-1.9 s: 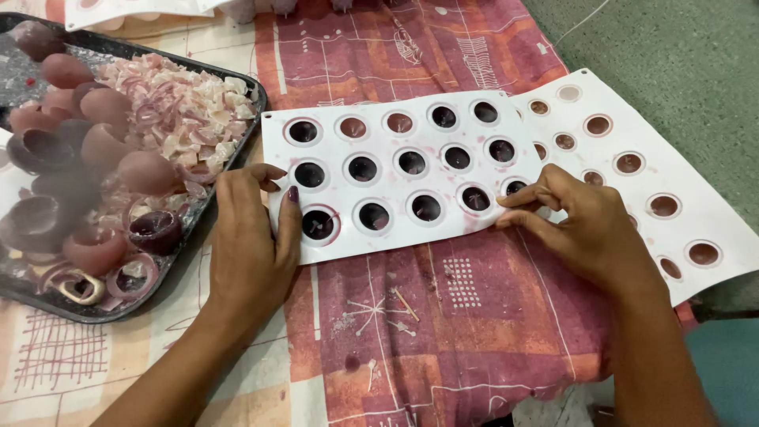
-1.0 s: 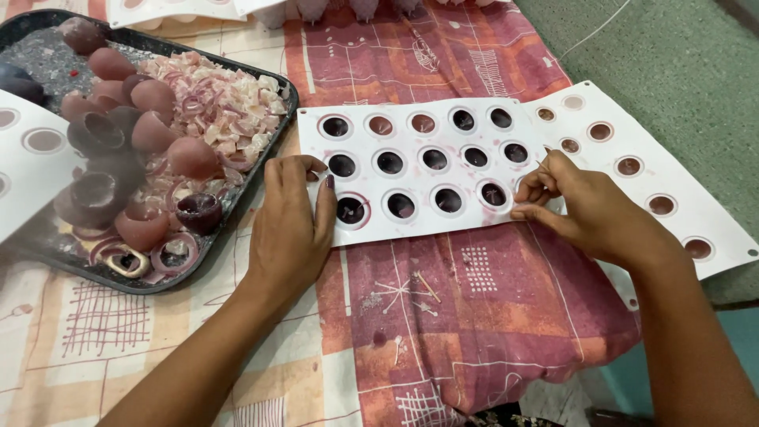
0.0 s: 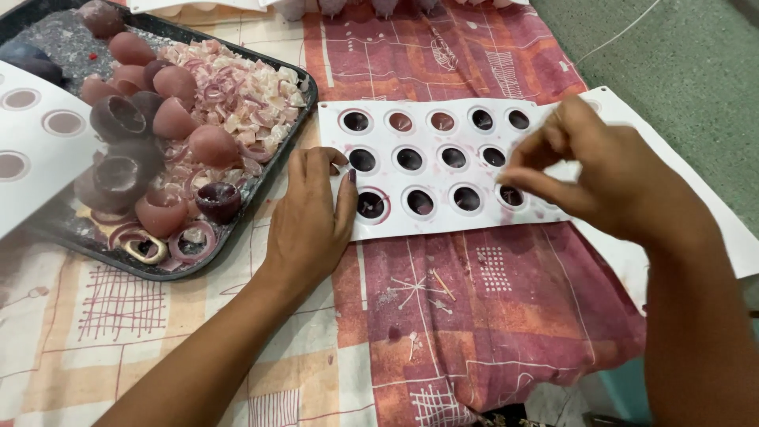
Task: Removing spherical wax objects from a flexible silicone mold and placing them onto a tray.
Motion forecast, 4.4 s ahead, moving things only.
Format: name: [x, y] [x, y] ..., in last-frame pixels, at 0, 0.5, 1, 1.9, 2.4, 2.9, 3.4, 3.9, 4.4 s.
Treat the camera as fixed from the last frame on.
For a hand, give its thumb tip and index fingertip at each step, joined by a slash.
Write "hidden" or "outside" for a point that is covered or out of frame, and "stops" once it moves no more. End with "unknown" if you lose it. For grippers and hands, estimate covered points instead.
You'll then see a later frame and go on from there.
white silicone mold with dark wax fillings: [451, 160] [449, 164] [484, 160] [484, 160] [484, 160] [482, 161] [473, 160] [466, 161] [468, 155]
wooden toothpick: hidden hidden [554, 215] [540, 205] [557, 202] [542, 216] [555, 237] [556, 219] [553, 199]
left hand: [352, 180]/[338, 162] [354, 182]/[339, 159] [497, 239]/[499, 189] [535, 205]/[539, 196] [414, 121]/[415, 117] [337, 151]/[335, 114] [345, 173]/[347, 152] [352, 187]/[354, 167] [360, 193]/[360, 177]
right hand: [512, 179]/[550, 152] [377, 127]/[415, 102] [574, 220]/[566, 201] [548, 214]/[541, 204] [564, 210]/[557, 199] [534, 233]/[536, 202] [528, 219]/[533, 198] [531, 220]/[523, 193] [523, 210]/[513, 205]

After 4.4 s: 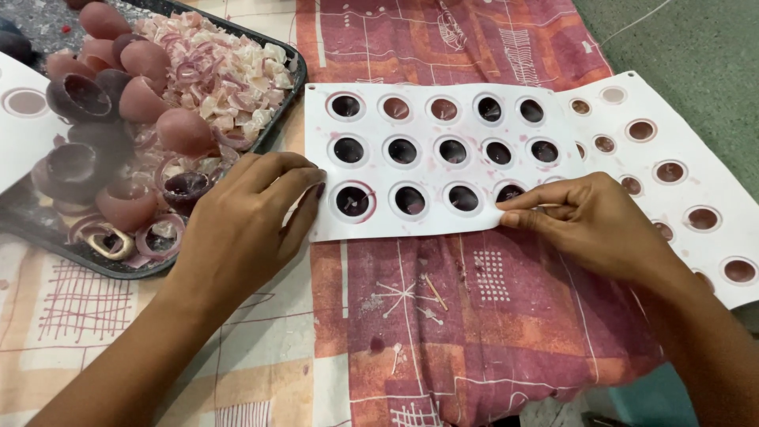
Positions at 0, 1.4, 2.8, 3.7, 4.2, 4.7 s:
wooden toothpick: [546, 208] [362, 162] [374, 207] [400, 196] [392, 195] [389, 181]
left hand: [316, 196]/[317, 178] [345, 222]/[330, 163] [349, 232]/[335, 163] [258, 143]/[258, 128] [277, 148]/[270, 123] [331, 196]/[333, 168]
right hand: [510, 217]/[501, 210] [381, 163]/[371, 149] [416, 196]/[386, 195] [400, 200]/[398, 187] [391, 206]/[398, 194] [381, 187]/[395, 179]

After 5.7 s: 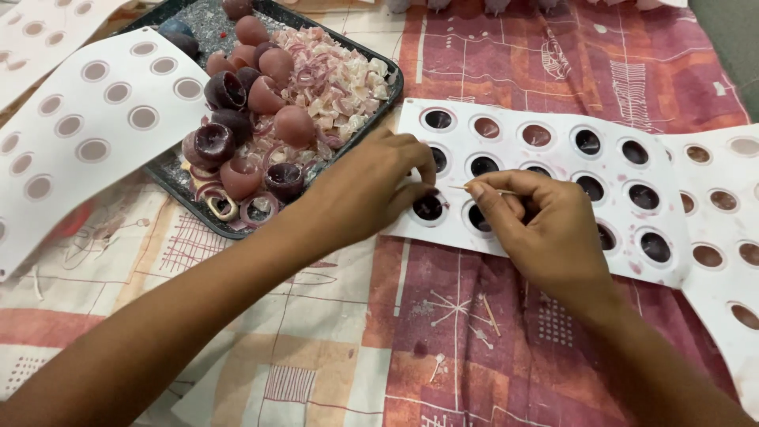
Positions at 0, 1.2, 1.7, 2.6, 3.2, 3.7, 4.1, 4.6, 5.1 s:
white silicone mold with dark wax fillings: [536, 184] [520, 173] [523, 173] [528, 177] [538, 182] [543, 187] [549, 191] [551, 186] [543, 188]
wooden toothpick: [480, 190] [504, 200] [492, 204] [457, 285] [474, 291] stops
dark purple hollow wax ball: [427, 208] [427, 208] [427, 208] [427, 208] [442, 198] [455, 191] [465, 184] [463, 200] [409, 169]
left hand: [425, 190]/[422, 179] [419, 224]/[420, 175] [423, 226]/[425, 179] [391, 246]/[436, 192] [428, 234]/[457, 176] [416, 210]/[438, 168] [414, 213]/[441, 180] [427, 254]/[442, 177] [402, 157]/[419, 153]
right hand: [476, 195]/[472, 191] [499, 212]/[497, 202] [490, 211]/[484, 207] [475, 279]/[478, 277] [443, 240]/[465, 186] [452, 228]/[476, 178] [472, 216]/[488, 180] [487, 237]/[491, 188] [457, 241]/[469, 190]

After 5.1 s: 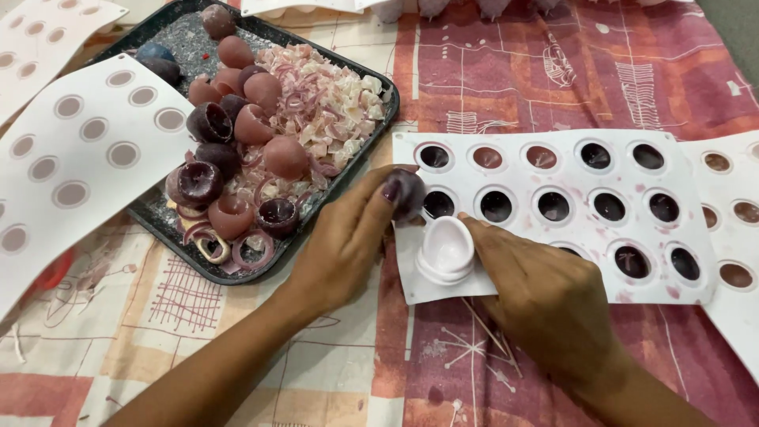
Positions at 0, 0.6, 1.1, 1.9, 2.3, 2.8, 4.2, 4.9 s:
white silicone mold with dark wax fillings: [551, 210] [545, 219] [544, 220] [552, 209] [551, 209] [557, 207] [567, 208] [559, 213]
dark purple hollow wax ball: [403, 193] [216, 116] [237, 168] [253, 191] stops
dark purple hollow wax ball: [484, 247] [484, 247] [484, 247] [484, 247] [484, 247] hidden [514, 214] [287, 66]
left hand: [391, 190]/[411, 179] [254, 113]/[223, 88] [257, 151]/[245, 127] [398, 286]/[433, 253] [374, 226]/[421, 216] [494, 284]/[509, 225] [512, 240]/[507, 195] [283, 78]/[289, 47]
right hand: [458, 275]/[468, 221] [465, 294]/[439, 256] [462, 292]/[448, 257] [456, 302]/[452, 253] [510, 317]/[497, 239] [518, 276]/[524, 233] [542, 258]/[547, 227] [543, 277]/[535, 243]

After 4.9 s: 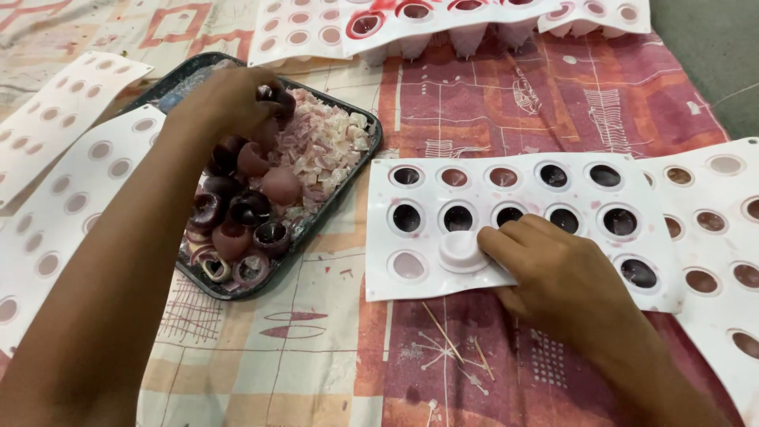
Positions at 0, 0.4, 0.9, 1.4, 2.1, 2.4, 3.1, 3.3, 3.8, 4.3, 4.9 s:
dark purple hollow wax ball: [511, 269] [511, 269] [511, 269] [511, 269] [511, 269] [517, 260] [530, 238] [533, 232] [527, 241] [490, 210] [271, 150]
left hand: [273, 111]/[279, 84] [369, 160]/[365, 119] [411, 282]/[428, 246] [426, 276]/[433, 250] [470, 337]/[481, 250] [509, 294]/[512, 254] [496, 251]/[500, 225] [488, 248]/[498, 227] [537, 307]/[520, 206] [493, 215]/[494, 188] [274, 166]/[272, 124]
right hand: [504, 279]/[492, 248] [500, 295]/[493, 244] [497, 286]/[463, 253] [496, 292]/[463, 261] [526, 320]/[514, 264] [551, 290]/[538, 248] [525, 261]/[554, 237] [535, 253]/[556, 233] [535, 268]/[551, 232] [541, 266]/[553, 221] [542, 279]/[552, 236]

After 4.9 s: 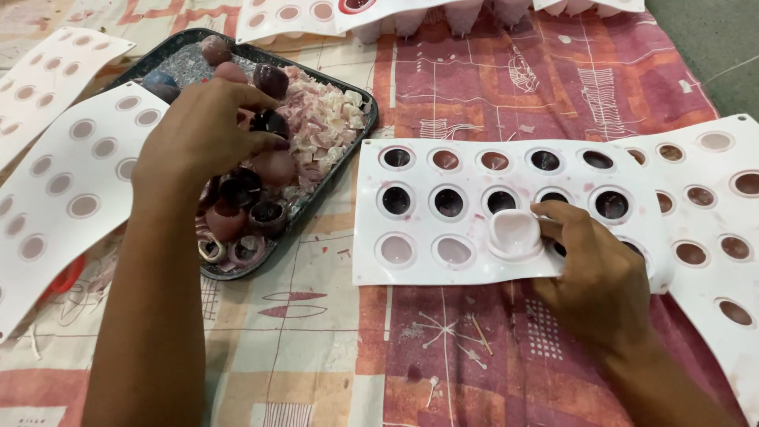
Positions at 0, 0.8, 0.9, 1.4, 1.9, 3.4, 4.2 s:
dark purple hollow wax ball: [557, 247] [557, 247] [557, 247] [557, 247] hidden [587, 218] [311, 89]
left hand: [272, 144]/[269, 102] [470, 282]/[496, 235] [482, 278]/[506, 237] [462, 270]/[518, 212] [554, 273]/[566, 237] [573, 203]/[562, 205] [309, 72]/[305, 62]
right hand: [536, 250]/[546, 206] [547, 281]/[519, 242] [549, 281]/[521, 247] [567, 297]/[576, 214] [593, 278]/[587, 225] [606, 239]/[604, 256] [561, 258]/[583, 233]

